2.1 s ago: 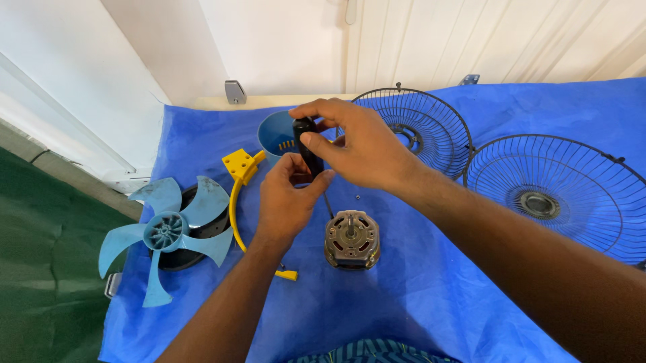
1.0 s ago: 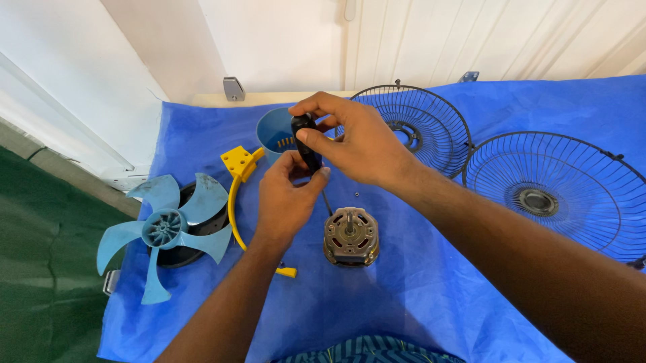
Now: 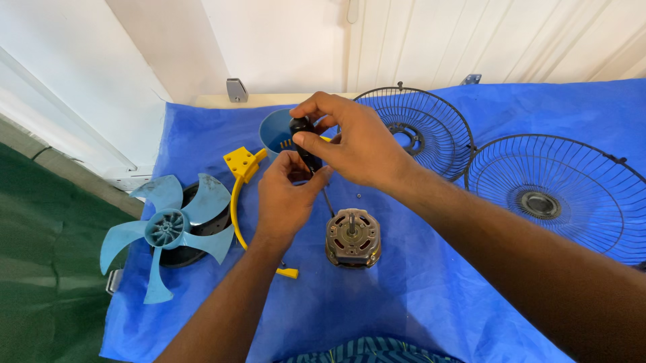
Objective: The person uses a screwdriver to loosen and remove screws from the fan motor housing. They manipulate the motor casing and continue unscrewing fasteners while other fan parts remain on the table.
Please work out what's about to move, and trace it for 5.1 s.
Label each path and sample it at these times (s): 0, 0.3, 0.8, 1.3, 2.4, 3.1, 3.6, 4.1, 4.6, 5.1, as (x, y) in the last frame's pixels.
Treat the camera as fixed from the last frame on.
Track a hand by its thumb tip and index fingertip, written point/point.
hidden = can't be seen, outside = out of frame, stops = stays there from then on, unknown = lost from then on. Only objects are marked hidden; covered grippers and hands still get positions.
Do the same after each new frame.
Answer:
left hand: (329, 170)/(313, 173) (327, 168)/(315, 170) (328, 169)/(312, 169) (331, 167)/(315, 164) (328, 170)/(314, 169) (328, 170)/(313, 168) (327, 171)/(315, 164) (329, 174)/(324, 166) (325, 209)/(330, 217) (330, 212)/(337, 222)
right hand: (301, 140)/(297, 116) (301, 135)/(294, 112) (302, 134)/(298, 112) (301, 141)/(294, 112) (303, 129)/(303, 113) (302, 130)/(295, 110) (301, 137)/(294, 115) (311, 143)/(296, 121) (312, 139)/(302, 116) (315, 144)/(305, 119)

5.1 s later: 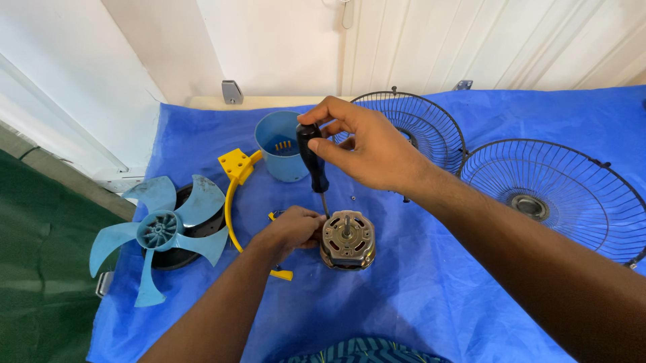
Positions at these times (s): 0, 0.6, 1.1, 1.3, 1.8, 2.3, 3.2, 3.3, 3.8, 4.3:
black-handled screwdriver: (317, 172) (315, 173) (309, 177) (311, 176) (311, 179) (309, 181) (305, 182) (306, 181) (314, 177) (311, 178)
right hand: (313, 148)/(303, 123) (309, 151)/(303, 127) (299, 159)/(295, 135) (295, 159)/(299, 133) (300, 157)/(302, 137) (296, 155)/(300, 140) (300, 163)/(279, 140) (298, 161)/(280, 139) (308, 155)/(293, 132) (300, 159)/(291, 135)

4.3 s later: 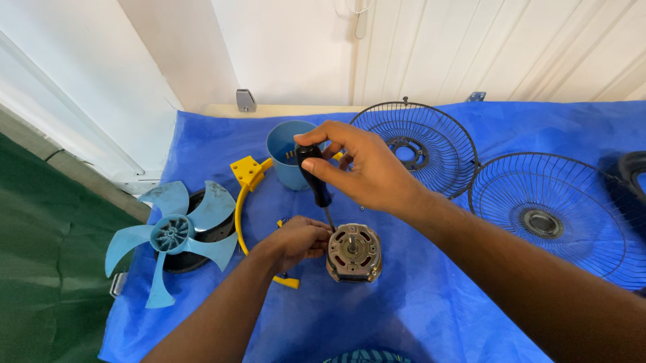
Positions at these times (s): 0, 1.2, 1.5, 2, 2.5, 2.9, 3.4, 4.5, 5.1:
black-handled screwdriver: (318, 187) (321, 184) (322, 185) (317, 190) (318, 190) (324, 185) (370, 158) (378, 192) (378, 195)
left hand: (331, 233)/(339, 236) (328, 235)/(336, 235) (329, 235)/(337, 236) (329, 235)/(336, 233) (327, 235)/(336, 237) (328, 239)/(335, 239) (332, 273)/(333, 251) (337, 237)/(342, 242) (336, 238)/(340, 244)
right hand: (307, 168)/(298, 144) (318, 159)/(312, 137) (316, 162)/(312, 139) (322, 169)/(308, 150) (316, 175)/(307, 151) (320, 168)/(322, 139) (378, 133)/(391, 106) (388, 181)/(406, 154) (392, 185)/(410, 158)

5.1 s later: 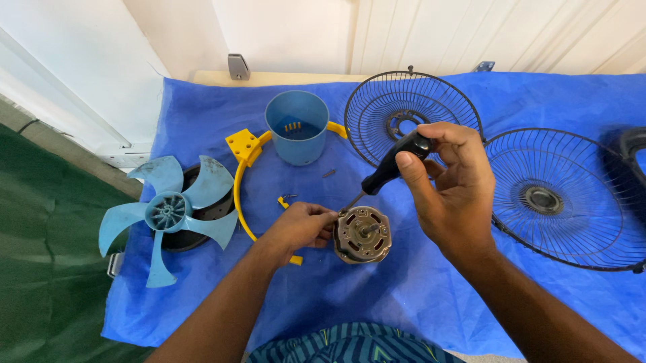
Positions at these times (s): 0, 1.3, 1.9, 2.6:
black-handled screwdriver: (387, 170) (392, 177) (361, 183) (331, 179)
right hand: (402, 160)/(424, 131) (404, 167)/(432, 145) (356, 195)/(375, 152) (325, 175)/(321, 143)

